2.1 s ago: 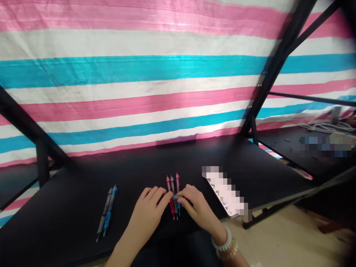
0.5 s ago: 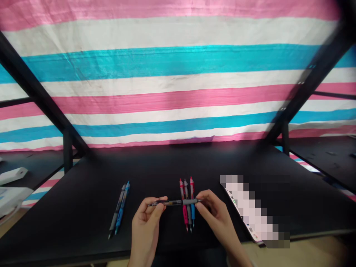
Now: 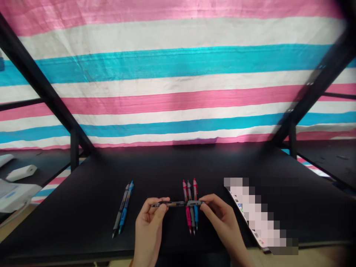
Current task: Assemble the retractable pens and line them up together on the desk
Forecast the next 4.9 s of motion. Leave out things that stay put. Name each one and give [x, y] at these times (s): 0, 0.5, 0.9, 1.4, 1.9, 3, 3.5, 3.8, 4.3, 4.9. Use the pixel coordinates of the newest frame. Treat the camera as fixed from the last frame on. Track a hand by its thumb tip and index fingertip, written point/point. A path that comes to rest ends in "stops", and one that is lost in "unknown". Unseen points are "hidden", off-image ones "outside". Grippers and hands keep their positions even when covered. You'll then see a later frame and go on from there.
gray retractable pen: [177, 204] [179, 199] [180, 203] [182, 203] [177, 206] [176, 206] [181, 201] [153, 209] [145, 209] [132, 200]
left hand: [165, 205]/[159, 202] [154, 202]/[150, 201] [151, 201]/[150, 200] [157, 202]/[153, 201] [166, 204]/[163, 203] [162, 202]/[160, 200] [170, 195]/[170, 192] [147, 184]/[141, 173] [141, 184]/[136, 178] [137, 176]/[133, 172]
right hand: [201, 203]/[199, 206] [212, 201]/[210, 200] [215, 203]/[214, 201] [215, 203]/[213, 202] [202, 207]/[200, 215] [200, 207]/[197, 213] [203, 205]/[205, 223] [207, 205]/[199, 203] [203, 206]/[197, 204] [201, 208]/[196, 204]

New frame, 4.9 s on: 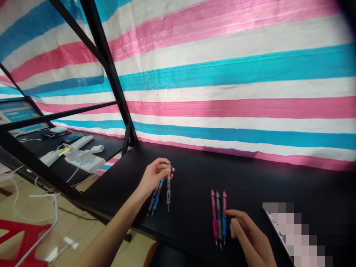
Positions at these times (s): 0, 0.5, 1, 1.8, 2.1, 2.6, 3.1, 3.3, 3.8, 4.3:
gray retractable pen: [169, 188] [165, 191] stops
pink retractable pen: [214, 216] [214, 216] [214, 216] [214, 216] [214, 216] [214, 209] [215, 207] [221, 208] [220, 210] [215, 206]
left hand: [173, 169]/[170, 165] [174, 172]/[171, 169] [171, 177]/[171, 172] [188, 192]/[191, 185] [202, 211]/[218, 213] [202, 206]/[217, 212] [205, 202]/[218, 207] [217, 206]/[226, 207] [222, 208]/[222, 212] [205, 201]/[200, 193]
right hand: [231, 220]/[226, 214] [233, 221]/[228, 215] [336, 246]/[320, 230] [336, 242]/[308, 214] [308, 239]/[287, 221] [249, 216]/[240, 212] [239, 219]/[234, 221] [234, 218]/[233, 226] [240, 217]/[233, 222] [239, 218]/[232, 215]

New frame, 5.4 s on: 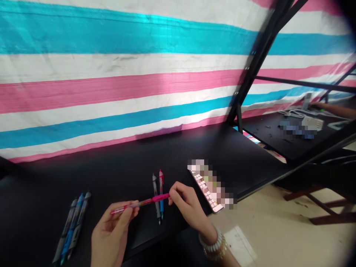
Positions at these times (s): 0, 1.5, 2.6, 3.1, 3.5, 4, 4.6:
pink retractable pen: [142, 203] [139, 209] [137, 219] [134, 216] [134, 217] [125, 215] [69, 266]
left hand: [130, 206]/[129, 205] [108, 218]/[111, 219] [129, 218]/[127, 219] [123, 216]/[124, 218] [123, 215]/[124, 217] [112, 213]/[116, 210] [72, 226]/[71, 219]
right hand: [169, 191]/[171, 203] [178, 197]/[180, 197] [167, 205]/[170, 220] [165, 206]/[162, 210] [162, 210]/[161, 210] [155, 205]/[162, 221] [169, 197]/[168, 212]

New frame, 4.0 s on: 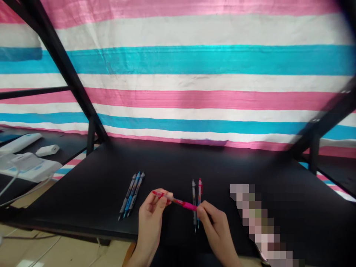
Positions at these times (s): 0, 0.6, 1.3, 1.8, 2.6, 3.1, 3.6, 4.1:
pink retractable pen: [177, 201] [149, 216] [139, 188] [141, 188] stops
gray retractable pen: [194, 205] [194, 205] [194, 205] [194, 205] [194, 209] [177, 201] [180, 200] [180, 198]
left hand: [167, 194]/[166, 193] [147, 190]/[143, 184] [145, 168]/[141, 161] [152, 173]/[150, 164] [187, 203]/[194, 200] [168, 199]/[177, 199] [172, 197]/[180, 201] [167, 195]/[164, 192]
right hand: [198, 206]/[201, 225] [212, 206]/[205, 220] [210, 205]/[205, 219] [210, 205]/[204, 219] [215, 201]/[209, 216] [203, 204]/[198, 214] [201, 207]/[195, 205] [202, 206]/[199, 199]

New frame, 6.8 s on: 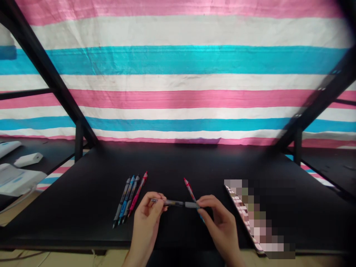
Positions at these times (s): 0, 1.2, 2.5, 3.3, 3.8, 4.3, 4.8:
gray retractable pen: [177, 203] [175, 203] [168, 204] [159, 204] [151, 196] [147, 186] [150, 191]
left hand: [163, 199]/[160, 200] [162, 199]/[157, 197] [157, 191]/[149, 178] [149, 191]/[143, 181] [141, 181]/[135, 174] [143, 169]/[141, 163] [156, 176]/[156, 170]
right hand: [201, 208]/[200, 208] [197, 208]/[195, 199] [207, 198]/[198, 211] [204, 201]/[201, 215] [203, 202]/[201, 217] [203, 200]/[201, 216] [202, 199]/[199, 212]

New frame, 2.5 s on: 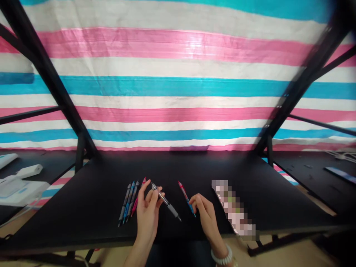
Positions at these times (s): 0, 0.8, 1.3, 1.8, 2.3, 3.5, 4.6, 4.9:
gray retractable pen: [166, 202] [159, 202] [152, 196] [148, 189] [150, 194] stops
pink pen with blue grip: [187, 199] [187, 199] [187, 199] [187, 199] [187, 198] [189, 194] [182, 206] [177, 202]
left hand: [158, 191]/[150, 181] [152, 191]/[145, 184] [144, 183]/[139, 179] [145, 174]/[142, 169] [155, 180]/[154, 175] [176, 192]/[169, 182] [182, 198]/[175, 197] [172, 194]/[166, 194]
right hand: [197, 195]/[190, 207] [195, 198]/[193, 210] [194, 199]/[193, 212] [194, 198]/[193, 211] [194, 196]/[191, 207] [202, 202]/[198, 204] [200, 203]/[195, 207] [195, 200]/[189, 197]

